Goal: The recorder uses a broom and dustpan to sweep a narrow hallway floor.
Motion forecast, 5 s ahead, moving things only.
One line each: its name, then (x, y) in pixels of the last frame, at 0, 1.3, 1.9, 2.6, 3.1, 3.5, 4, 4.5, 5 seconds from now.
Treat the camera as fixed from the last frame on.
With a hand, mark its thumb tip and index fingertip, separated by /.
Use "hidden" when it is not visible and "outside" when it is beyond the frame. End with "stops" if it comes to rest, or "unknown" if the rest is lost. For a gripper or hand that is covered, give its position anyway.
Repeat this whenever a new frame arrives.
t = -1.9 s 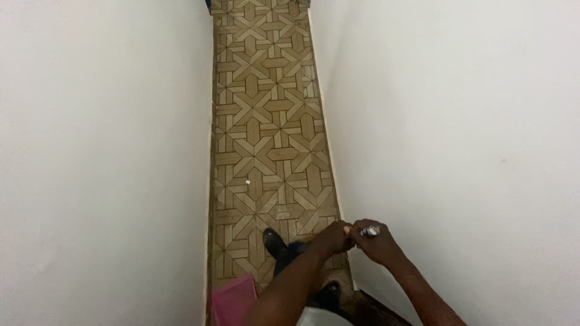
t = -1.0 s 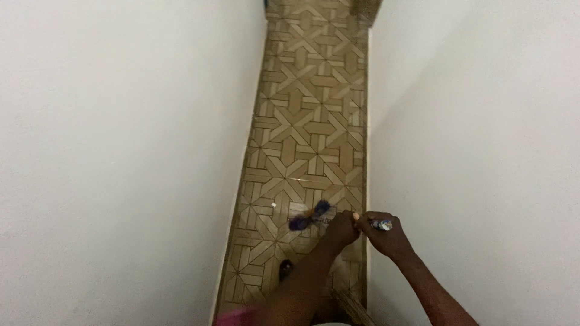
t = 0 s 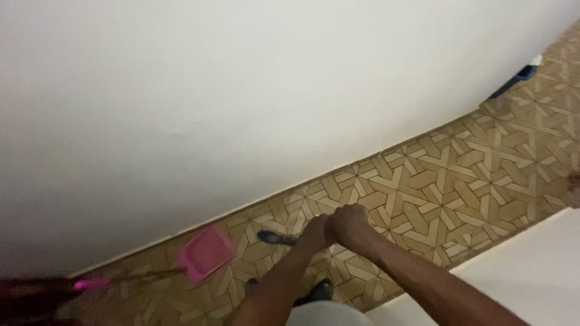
blue broom with patterned handle: (292, 240) (243, 226) (254, 211) (268, 207) (256, 218) (243, 227) (217, 234) (216, 238) (250, 239)
pink long-handled dustpan: (203, 254) (203, 254) (203, 254) (203, 254) (203, 254) (203, 254) (208, 240) (211, 238) (222, 231)
left hand: (335, 231)/(336, 229) (275, 227)/(273, 207) (280, 232)/(284, 209) (283, 233)/(284, 212) (253, 236)/(254, 218) (191, 241)/(189, 236) (135, 267)/(104, 277) (132, 267)/(132, 263) (144, 254)/(140, 247)
right hand: (344, 238)/(348, 232) (301, 204)/(310, 200) (307, 215)/(318, 213) (315, 214)/(327, 213) (287, 219)/(303, 222) (274, 230)/(289, 227) (253, 241)/(266, 236) (247, 253)/(254, 247) (278, 262)/(289, 261)

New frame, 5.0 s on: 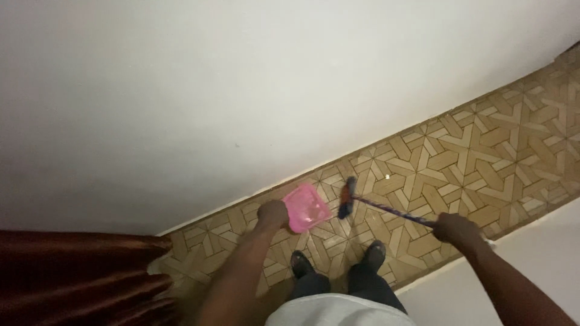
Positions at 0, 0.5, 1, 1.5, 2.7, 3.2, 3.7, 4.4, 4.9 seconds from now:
blue broom with patterned handle: (391, 210) (393, 233) (419, 254) (442, 281) (433, 283) (447, 274) (442, 218) (462, 203) (455, 230)
pink long-handled dustpan: (304, 208) (329, 209) (352, 212) (399, 243) (424, 253) (415, 239) (428, 219) (413, 212) (415, 213)
left hand: (291, 223)/(281, 217) (307, 215)/(300, 211) (322, 212)/(311, 206) (363, 240)/(362, 223) (401, 219)/(406, 212) (373, 219)/(370, 213) (379, 219)/(355, 212) (355, 213)/(341, 213) (351, 212)/(341, 213)
right hand: (435, 231)/(443, 231) (423, 266)/(429, 258) (447, 296)/(453, 303) outside outside outside (476, 251)/(479, 257) (491, 242)/(487, 239) (479, 277)/(473, 275)

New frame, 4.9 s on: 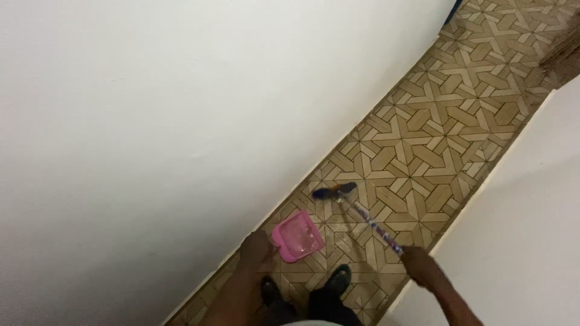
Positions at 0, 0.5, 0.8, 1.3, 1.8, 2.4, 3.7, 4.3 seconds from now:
blue broom with patterned handle: (368, 220) (357, 237) (370, 242) (344, 259) (296, 298) (330, 282) (275, 281) (322, 252)
pink long-handled dustpan: (295, 237) (294, 247) (285, 252) (276, 258) (256, 267) (235, 270) (238, 261) (238, 253)
left hand: (258, 254)/(251, 259) (261, 250)/(255, 249) (247, 254)/(238, 252) (239, 278)/(231, 279) (243, 275)/(234, 269) (217, 281)/(211, 269) (221, 267)/(216, 264) (228, 269)/(225, 266)
right hand: (401, 258)/(400, 257) (379, 274)/(381, 277) (411, 292)/(410, 293) (358, 322)/(367, 324) outside outside (315, 313)/(318, 309) (346, 295)/(352, 292)

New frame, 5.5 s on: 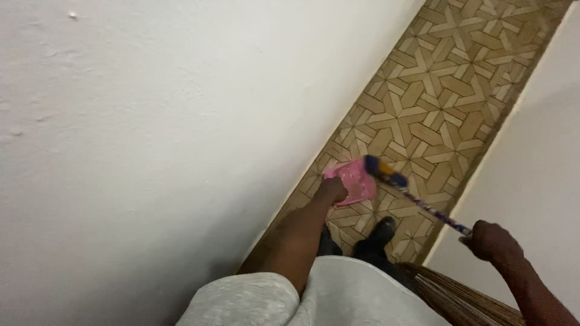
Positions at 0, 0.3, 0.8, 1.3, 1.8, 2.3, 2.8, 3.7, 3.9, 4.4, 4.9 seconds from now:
blue broom with patterned handle: (421, 204) (411, 219) (450, 207) (427, 224) (441, 219) (463, 235) (445, 241) (487, 248) (440, 251) (448, 246) (422, 240)
pink long-handled dustpan: (352, 183) (335, 180) (361, 182) (357, 175) (354, 176) (360, 175) (385, 189) (385, 212) (374, 207) (369, 194) (374, 187)
left hand: (349, 199)/(338, 196) (355, 200)/(343, 196) (357, 188)/(349, 182) (364, 191)/(351, 190) (351, 198)/(346, 195) (356, 202)/(348, 197) (350, 205)/(351, 199) (364, 209)/(358, 203) (358, 199)/(352, 196) (361, 178)/(358, 175) (372, 177)/(365, 171)
right hand: (461, 240)/(479, 241) (487, 260)/(503, 262) (491, 242)/(505, 252) (493, 273)/(502, 274) (466, 258)/(478, 264) (517, 288)/(531, 305) (467, 282)/(480, 287) (508, 292)/(519, 300) (469, 297)/(482, 298) (502, 303)/(510, 304) (465, 288)/(468, 290)

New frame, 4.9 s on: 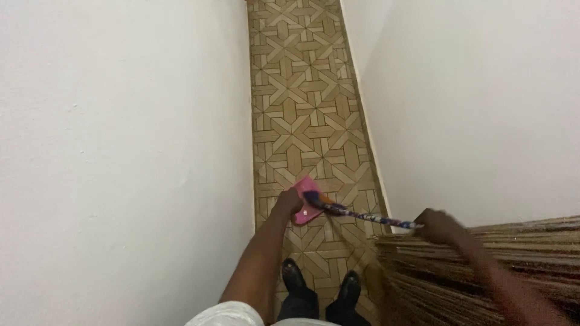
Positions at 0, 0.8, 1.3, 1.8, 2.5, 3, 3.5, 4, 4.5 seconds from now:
blue broom with patterned handle: (367, 217) (359, 203) (375, 186) (357, 196) (387, 190) (365, 229) (396, 228) (366, 236) (373, 228)
pink long-handled dustpan: (306, 204) (309, 193) (299, 197) (290, 200) (301, 207) (302, 221) (300, 218) (302, 221) (302, 214)
left hand: (299, 198)/(292, 196) (304, 196)/(301, 194) (299, 196)/(297, 201) (295, 202)/(295, 202) (290, 217)/(287, 215) (289, 217)/(287, 216) (287, 219)/(285, 217) (296, 218)/(292, 218) (292, 223)/(287, 220)
right hand: (415, 231)/(419, 231) (384, 219)/(395, 221) (429, 194)/(435, 197) (398, 205)/(406, 204) (439, 204)/(443, 201) (408, 252)/(409, 252) (440, 260)/(442, 250) (425, 262)/(422, 255) (407, 251)/(414, 246)

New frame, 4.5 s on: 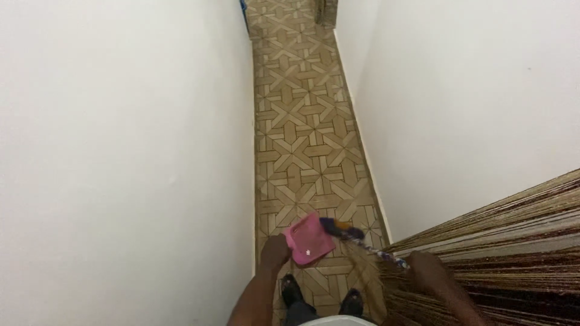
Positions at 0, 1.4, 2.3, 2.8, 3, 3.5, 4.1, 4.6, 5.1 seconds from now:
blue broom with patterned handle: (372, 250) (301, 185) (279, 132) (272, 115) (270, 120) (275, 108) (278, 104) (293, 107) (315, 139)
pink long-handled dustpan: (307, 240) (282, 237) stops
left hand: (288, 249)/(284, 247) (333, 181)/(334, 182) (298, 113)/(300, 117) (292, 98)/(293, 98) (288, 102)/(288, 103) (295, 91)/(294, 93) (298, 94)/(296, 94) (315, 110)/(316, 107) (346, 139)/(343, 143)
right hand: (407, 273)/(415, 267) (338, 175)/(342, 176) (291, 103)/(295, 109) (287, 83)/(288, 90) (278, 89)/(281, 96) (287, 71)/(289, 79) (287, 66)/(289, 73) (313, 88)/(311, 91) (334, 123)/(338, 131)

